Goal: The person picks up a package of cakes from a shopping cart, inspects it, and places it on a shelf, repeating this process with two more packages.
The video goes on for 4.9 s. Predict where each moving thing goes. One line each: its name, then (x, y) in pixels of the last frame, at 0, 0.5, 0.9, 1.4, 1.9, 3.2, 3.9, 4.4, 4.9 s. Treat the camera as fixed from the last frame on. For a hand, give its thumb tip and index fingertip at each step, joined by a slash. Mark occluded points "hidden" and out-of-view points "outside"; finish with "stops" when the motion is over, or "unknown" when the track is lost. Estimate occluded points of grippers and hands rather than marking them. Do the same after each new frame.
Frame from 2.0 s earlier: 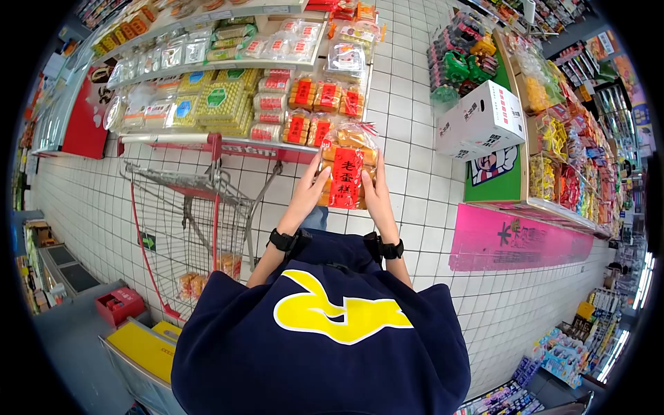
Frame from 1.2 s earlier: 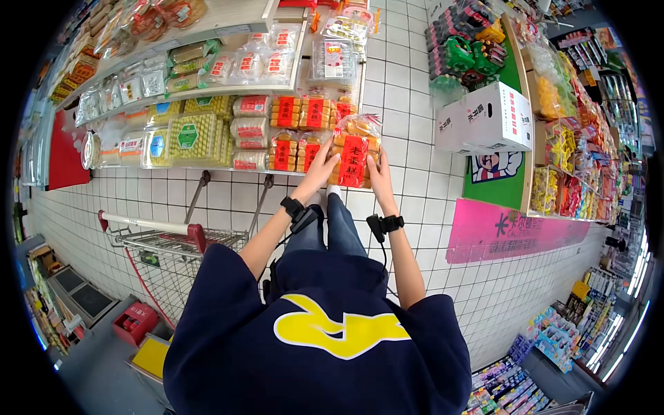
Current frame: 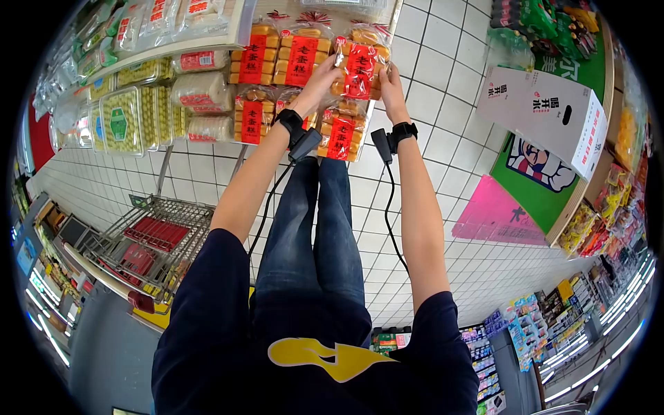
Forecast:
bag of cakes with red label: (360, 66) (357, 66) (355, 65) (347, 61) stops
bag of cakes with red label: hidden hidden hidden hidden hidden (208, 269) (208, 269) (203, 271) (187, 286)
left hand: (344, 72)/(346, 58) (342, 78)/(331, 54) (339, 78)/(330, 56) (327, 106)/(332, 82) (193, 289)/(176, 269) (186, 334)/(184, 327) (191, 298)/(200, 292) (196, 276)/(203, 270) (182, 294)/(187, 286)
right hand: (381, 68)/(385, 60) (374, 74)/(382, 57) (374, 71)/(384, 55) (388, 61)/(390, 54) (356, 227)/(347, 200) (152, 337)/(150, 326) (175, 282)/(178, 269) (189, 271)/(196, 266) (180, 287)/(183, 280)

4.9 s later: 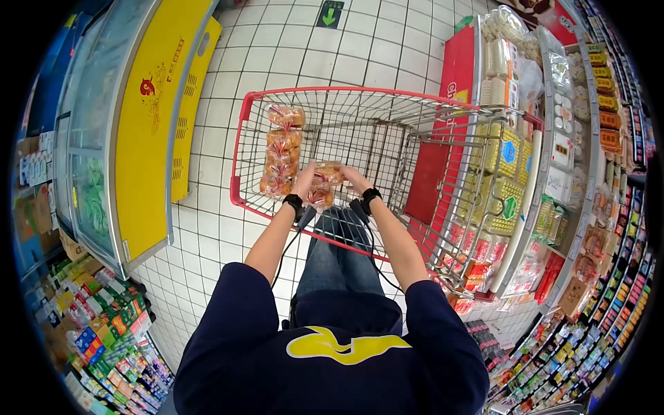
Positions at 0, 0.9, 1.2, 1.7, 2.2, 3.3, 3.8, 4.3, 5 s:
bag of cakes with red label: (328, 174) (331, 194) (350, 225) (362, 239) (413, 249) (461, 349) (457, 340) (458, 306) (454, 270)
left hand: (314, 160)/(323, 169) (291, 186)/(312, 179) (319, 233)/(317, 187) (333, 252)/(326, 208) (394, 259)/(398, 221) (474, 351)/(478, 342) (472, 348)/(473, 340) (472, 317)/(474, 307) (469, 278)/(467, 268)
right hand: (336, 170)/(332, 166) (345, 199)/(354, 177) (367, 196)/(376, 178) (378, 264)/(414, 198) (429, 284)/(459, 243) (463, 374)/(472, 365) (459, 362)/(465, 354) (462, 322)/(463, 320) (458, 282)/(456, 280)

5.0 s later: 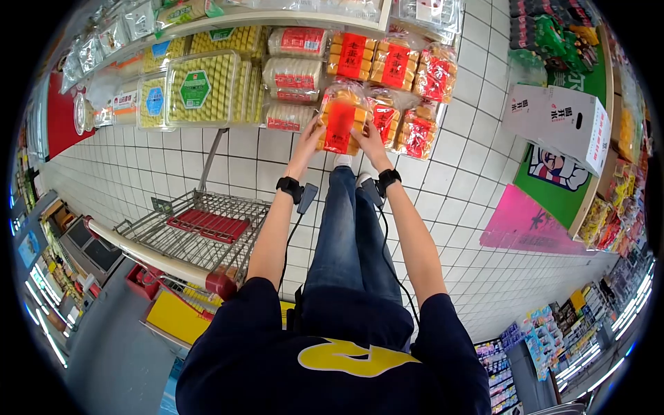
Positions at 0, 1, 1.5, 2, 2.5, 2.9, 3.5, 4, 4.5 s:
left hand: (325, 127)/(320, 116) (322, 116)/(319, 107) (319, 121)/(316, 110) (307, 164)/(311, 148) (309, 295)/(305, 279) (267, 334)/(258, 323) (257, 356)/(251, 351) (238, 345)/(235, 339) (231, 324)/(235, 321)
right hand: (350, 127)/(359, 117) (349, 116)/(362, 107) (358, 120)/(364, 110) (391, 139)/(385, 127) (410, 222)/(407, 204) (348, 277)/(341, 257) (236, 351)/(229, 343) (221, 340)/(216, 332) (222, 323)/(227, 309)

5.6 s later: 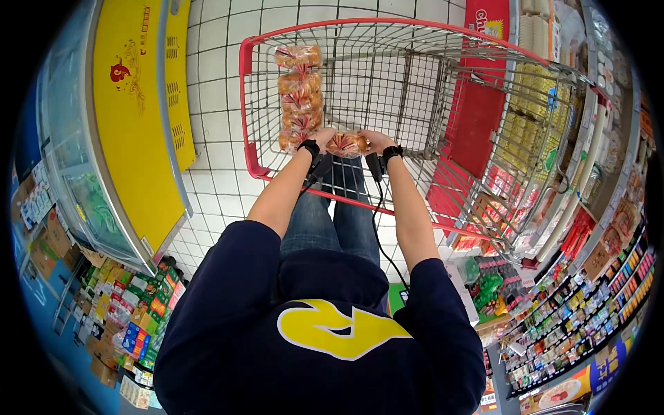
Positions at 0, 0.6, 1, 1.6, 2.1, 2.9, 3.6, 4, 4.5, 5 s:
bag of cakes with red label: (348, 144) (364, 147) (360, 210) (367, 320) (401, 311) (472, 331) (463, 337) (474, 317) (489, 277) (487, 244)
left hand: (334, 136)/(336, 136) (351, 162)/(347, 118) (351, 213)/(337, 155) (322, 312)/(320, 247) (368, 288)/(381, 236) (478, 323)/(488, 303) (455, 337)/(476, 320) (466, 317)/(475, 298) (486, 276)/(492, 262) (483, 242)/(484, 232)
right hand: (358, 131)/(356, 135) (389, 127)/(378, 133) (443, 190)/(413, 156) (403, 297)/(447, 241) (424, 306)/(463, 262) (471, 327)/(488, 308) (460, 337)/(466, 328) (471, 322)/(473, 312) (485, 281)/(484, 275) (485, 249)/(481, 245)

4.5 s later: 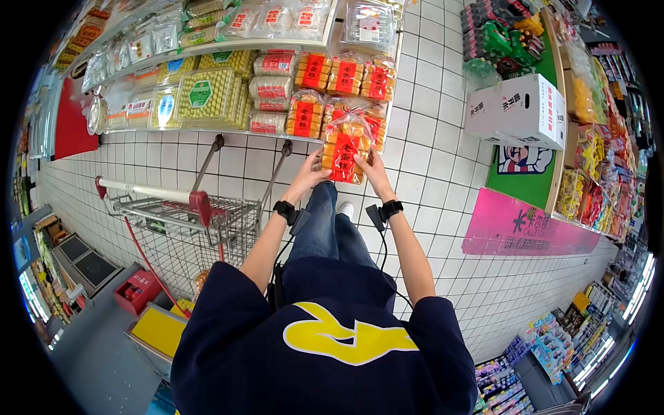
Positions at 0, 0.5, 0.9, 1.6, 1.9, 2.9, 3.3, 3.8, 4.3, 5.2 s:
bag of cakes with red label: (347, 150) (341, 123) (338, 120) (338, 120) (336, 120) (330, 132) stops
left hand: (331, 168)/(324, 147) (328, 139)/(324, 131) (320, 130)/(320, 125) (319, 130)/(321, 128) (315, 129)/(319, 127) (246, 272)/(242, 261) (232, 304)/(226, 294) (208, 324)/(206, 317) (221, 324)/(223, 318) (237, 297)/(241, 294)
right hand: (356, 154)/(364, 142) (348, 126)/(357, 120) (346, 121)/(353, 118) (345, 125)/(353, 128) (347, 128)/(354, 129) (270, 210)/(264, 198) (208, 269)/(203, 260) (180, 301)/(180, 296) (197, 292)/(203, 288) (232, 289)/(239, 283)

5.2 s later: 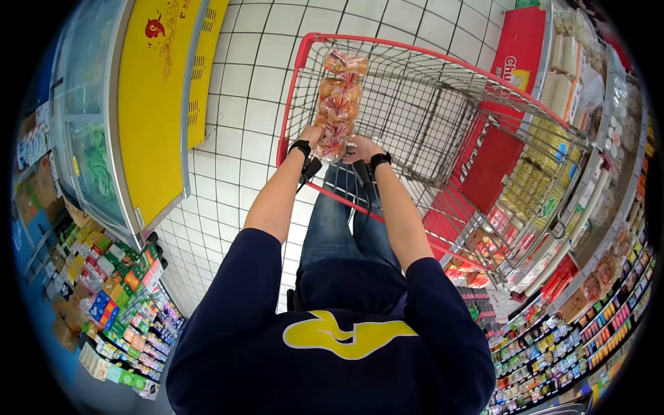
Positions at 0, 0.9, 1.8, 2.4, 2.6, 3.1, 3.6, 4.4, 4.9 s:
bag of cakes with red label: (332, 144) (336, 150) (410, 262) (467, 367) (477, 372) (479, 361) (478, 333) (496, 337) (458, 364)
left hand: (322, 129)/(323, 133) (315, 151)/(326, 141) (388, 240)/(381, 202) (454, 364)/(467, 282) (448, 361)/(463, 307) (451, 349)/(462, 283) (454, 321)/(464, 254) (494, 330)/(513, 299) (457, 358)/(471, 345)
right hand: (346, 135)/(347, 138) (347, 147)/(340, 143) (509, 252)/(457, 205) (478, 342)/(540, 282) (491, 345)/(544, 297) (490, 342)/(539, 292) (484, 320)/(520, 276) (488, 337)/(500, 317) (452, 365)/(456, 355)

